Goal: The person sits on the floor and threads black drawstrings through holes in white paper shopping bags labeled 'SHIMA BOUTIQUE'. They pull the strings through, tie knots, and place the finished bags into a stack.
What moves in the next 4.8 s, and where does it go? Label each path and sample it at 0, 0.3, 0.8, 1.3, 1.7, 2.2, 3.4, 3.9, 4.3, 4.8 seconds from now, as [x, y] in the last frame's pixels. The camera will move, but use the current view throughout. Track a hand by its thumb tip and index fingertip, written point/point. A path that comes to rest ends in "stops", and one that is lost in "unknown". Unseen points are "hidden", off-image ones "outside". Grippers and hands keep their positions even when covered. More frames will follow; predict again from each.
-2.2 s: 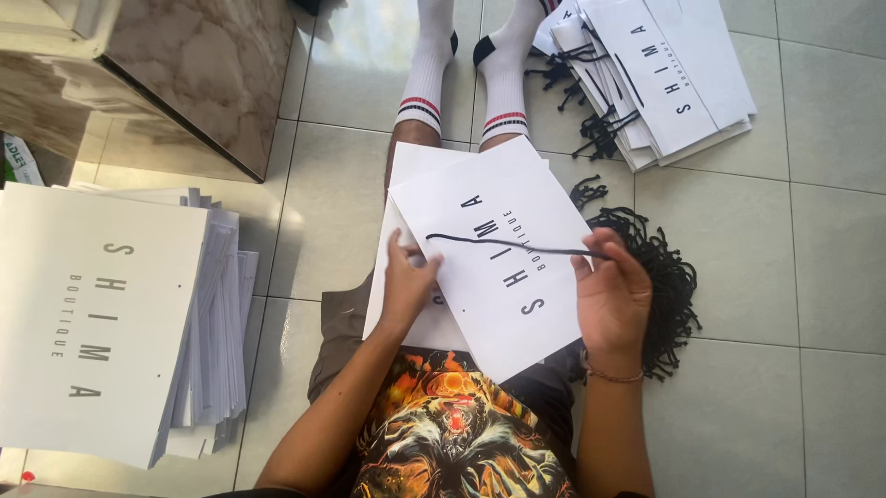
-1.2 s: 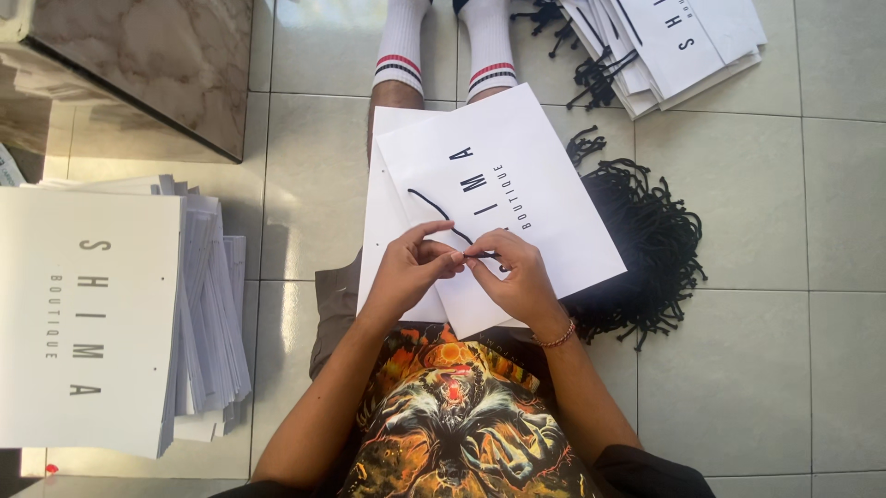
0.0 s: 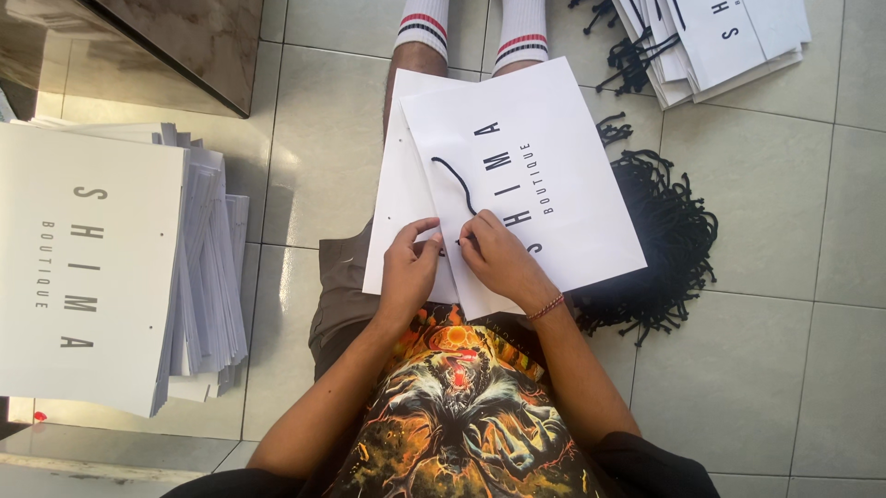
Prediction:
white SHIMA paper bag: [521, 187] [521, 186] [526, 191] [529, 195] [533, 198] [544, 207] [534, 186] [534, 186] [534, 186] [529, 98]
black drawstring cord: [468, 198] [468, 196] [470, 199] [476, 203] [482, 196] [469, 228] [471, 223] [473, 232] [452, 201] [441, 139]
left hand: [435, 236]/[436, 221] [440, 231]/[439, 221] [460, 244]/[455, 237] [468, 250]/[463, 253] [463, 249]/[460, 248] [468, 237]/[479, 245] [474, 233]/[480, 230] [491, 252]/[489, 238] [471, 216]/[449, 196] [420, 195]/[427, 183]
right hand: [461, 239]/[463, 241] [460, 238]/[464, 237] [467, 251]/[461, 244] [474, 253]/[468, 242] [476, 254]/[468, 232] [484, 255]/[481, 224] [487, 229]/[486, 227] [501, 235]/[493, 234] [497, 202]/[490, 193] [666, 133]/[666, 116]

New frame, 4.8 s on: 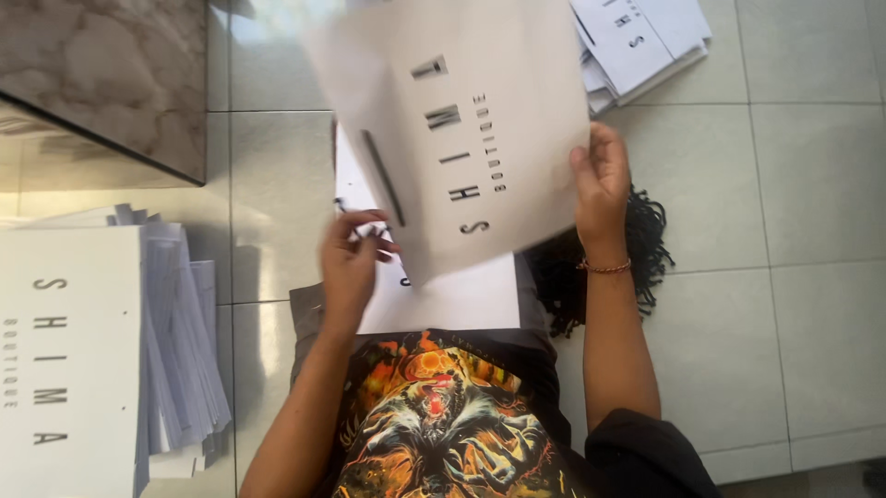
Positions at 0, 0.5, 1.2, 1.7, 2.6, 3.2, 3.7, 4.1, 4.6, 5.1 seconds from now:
white SHIMA paper bag: [457, 131] [439, 226] [470, 234] stops
black drawstring cord: [383, 180] [366, 200] [342, 227] [319, 231] stops
black drawstring cord: hidden hidden hidden [439, 236] [480, 213] [474, 213] [471, 210] [474, 200] stops
left hand: [374, 234]/[378, 222] [357, 241]/[353, 236] [442, 284]/[415, 255] [425, 283]/[437, 235] [440, 271]/[441, 261] [400, 279]/[385, 250] [392, 267]/[380, 259] [388, 241]/[369, 243] [380, 244]/[373, 241] [383, 246]/[378, 240]
right hand: [582, 145]/[580, 130] [540, 225]/[540, 206] [580, 190]/[576, 176] [441, 276]/[431, 276] [434, 281]/[419, 246] [400, 278]/[397, 272] [397, 258]/[395, 257] [397, 232]/[400, 236] stops

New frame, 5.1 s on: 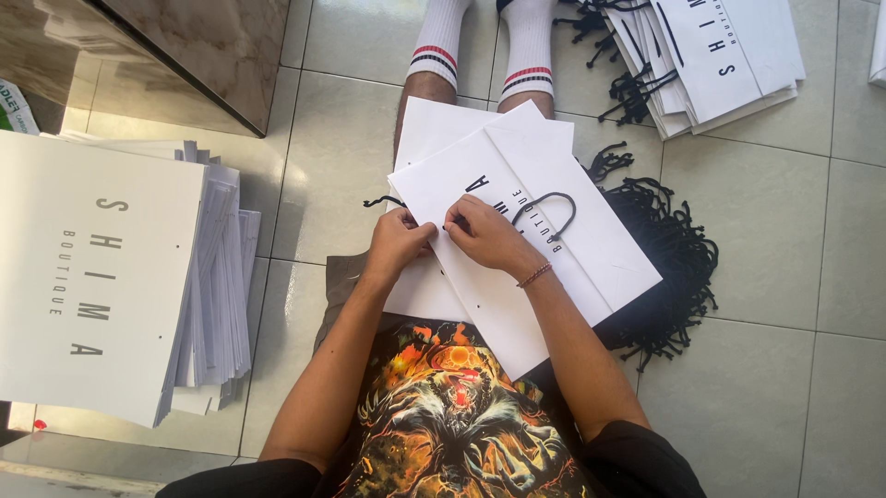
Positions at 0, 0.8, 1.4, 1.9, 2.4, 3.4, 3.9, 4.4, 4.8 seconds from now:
black drawstring cord: [533, 202] [531, 201] [531, 202] [526, 203] [524, 205] [453, 223] [464, 233] [466, 231] [471, 237]
left hand: [430, 230]/[424, 224] [434, 228]/[424, 225] [424, 224]/[430, 226] [438, 236]/[436, 224] [439, 230]/[440, 230] [396, 225]/[402, 226] [461, 238]/[461, 218] [477, 240]/[471, 231] [463, 240]/[467, 242]
right hand: [448, 223]/[448, 226] [442, 225]/[443, 226] [440, 224]/[441, 226] [450, 232]/[442, 226] [452, 235]/[444, 227] [459, 233]/[451, 217] [466, 240]/[466, 230] [474, 238]/[470, 220] [471, 238]/[477, 243]

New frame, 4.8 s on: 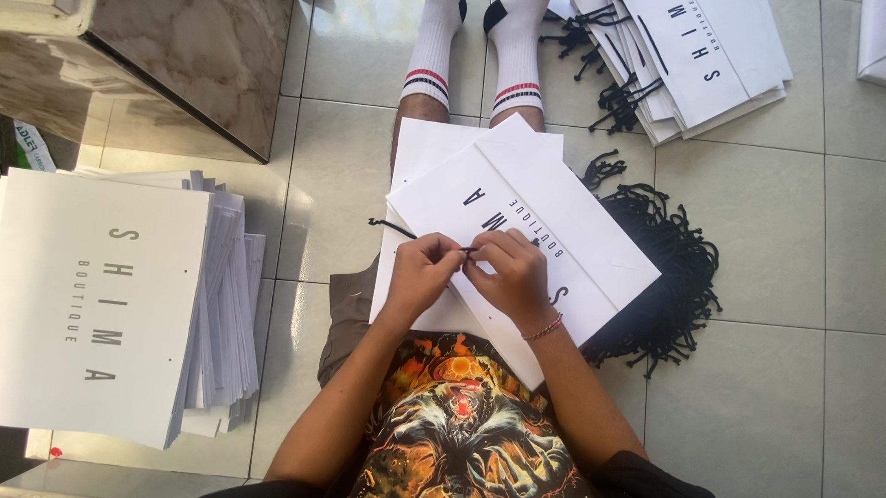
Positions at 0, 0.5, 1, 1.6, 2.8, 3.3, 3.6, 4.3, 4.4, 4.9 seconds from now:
white SHIMA paper bag: [522, 248] [522, 248] [522, 248] [505, 230] [524, 220] [524, 220] [524, 220] [521, 217] stops
black drawstring cord: [465, 250] [468, 246] [465, 247] [540, 212] [478, 225] [482, 228] [480, 228] [482, 213] [481, 212] [482, 222]
left hand: [458, 253]/[462, 255] [466, 257]/[466, 250] [458, 248]/[458, 244] [436, 236]/[417, 214] [460, 248]/[461, 234] [474, 272]/[471, 253] [458, 276]/[450, 259] [452, 275]/[446, 254] [448, 271]/[446, 255] [458, 269]/[458, 266]
right hand: [465, 251]/[470, 256] [478, 243]/[472, 245] [471, 237]/[463, 235] [661, 233]/[666, 209] [490, 268]/[483, 260] [475, 278]/[475, 266] [469, 278]/[466, 273] [459, 263]/[463, 265] [458, 267]/[460, 266] [469, 274]/[465, 266]

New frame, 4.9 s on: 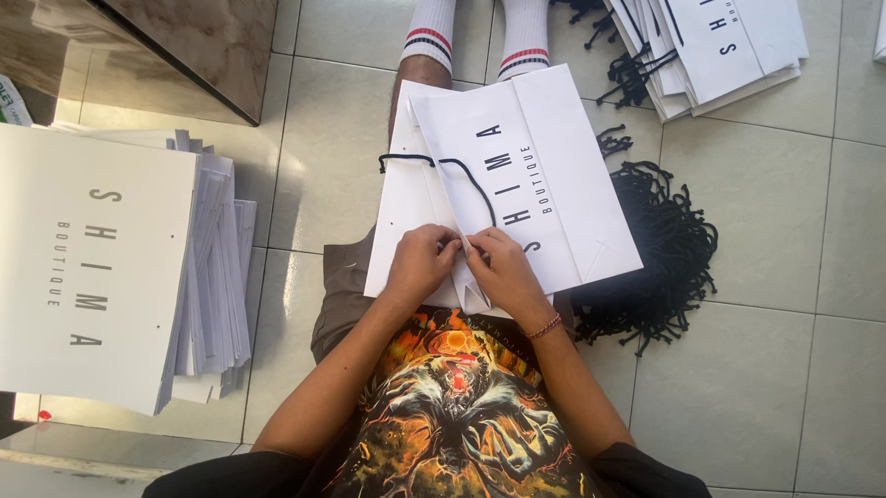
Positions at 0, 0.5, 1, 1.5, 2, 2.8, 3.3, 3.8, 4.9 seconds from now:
white SHIMA paper bag: [522, 187] [523, 184] [526, 174] [524, 182] [524, 182] [524, 182] [515, 177] [495, 200] [507, 188]
black drawstring cord: [403, 156] [403, 156] [403, 156] [403, 156] [403, 156] [403, 156] [403, 156] [389, 179] [398, 170]
black drawstring cord: [483, 194] [483, 192] [457, 226] [464, 220] [465, 229] [468, 233] [455, 215] [436, 271] [475, 276]
left hand: [457, 241]/[456, 238] [456, 243]/[451, 244] [394, 218]/[403, 232] [463, 225]/[474, 210] [483, 238]/[480, 236] [486, 251]/[486, 242] [473, 228]/[471, 220] [415, 192]/[405, 172] [452, 238]/[451, 228]
right hand: [468, 247]/[464, 238] [472, 245]/[467, 234] [468, 252]/[463, 233] [495, 230]/[480, 227] [476, 238]/[482, 234] [497, 236]/[490, 236] [479, 234]/[463, 213] [475, 271]/[458, 251] [475, 259]/[477, 256]

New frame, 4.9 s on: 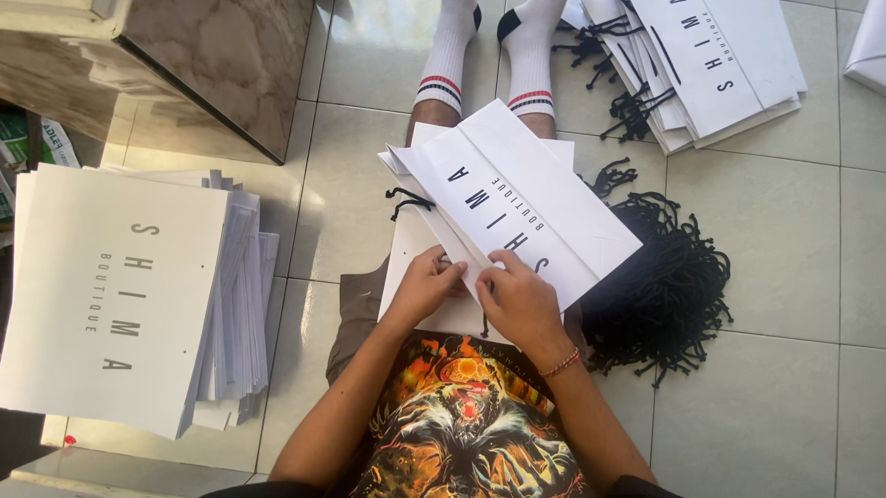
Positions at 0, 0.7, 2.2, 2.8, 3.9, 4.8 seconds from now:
white SHIMA paper bag: [509, 219] [498, 209] [705, 44] stops
black drawstring cord: [480, 303] [427, 216] [657, 54] stops
white SHIMA paper bag: [422, 242] [422, 242] [503, 240] [538, 262] stops
black drawstring cord: hidden hidden hidden [536, 258] [550, 237] [548, 234]
left hand: [459, 266]/[458, 257] [434, 236]/[434, 218] [419, 230]/[411, 229] [491, 295]/[465, 278] [492, 268]/[492, 258] [445, 259]/[429, 232]
right hand: [480, 286]/[482, 283] [516, 297]/[519, 282] [619, 246]/[629, 235] [529, 273]/[520, 257] [488, 278]/[487, 261] [461, 231]/[461, 234]

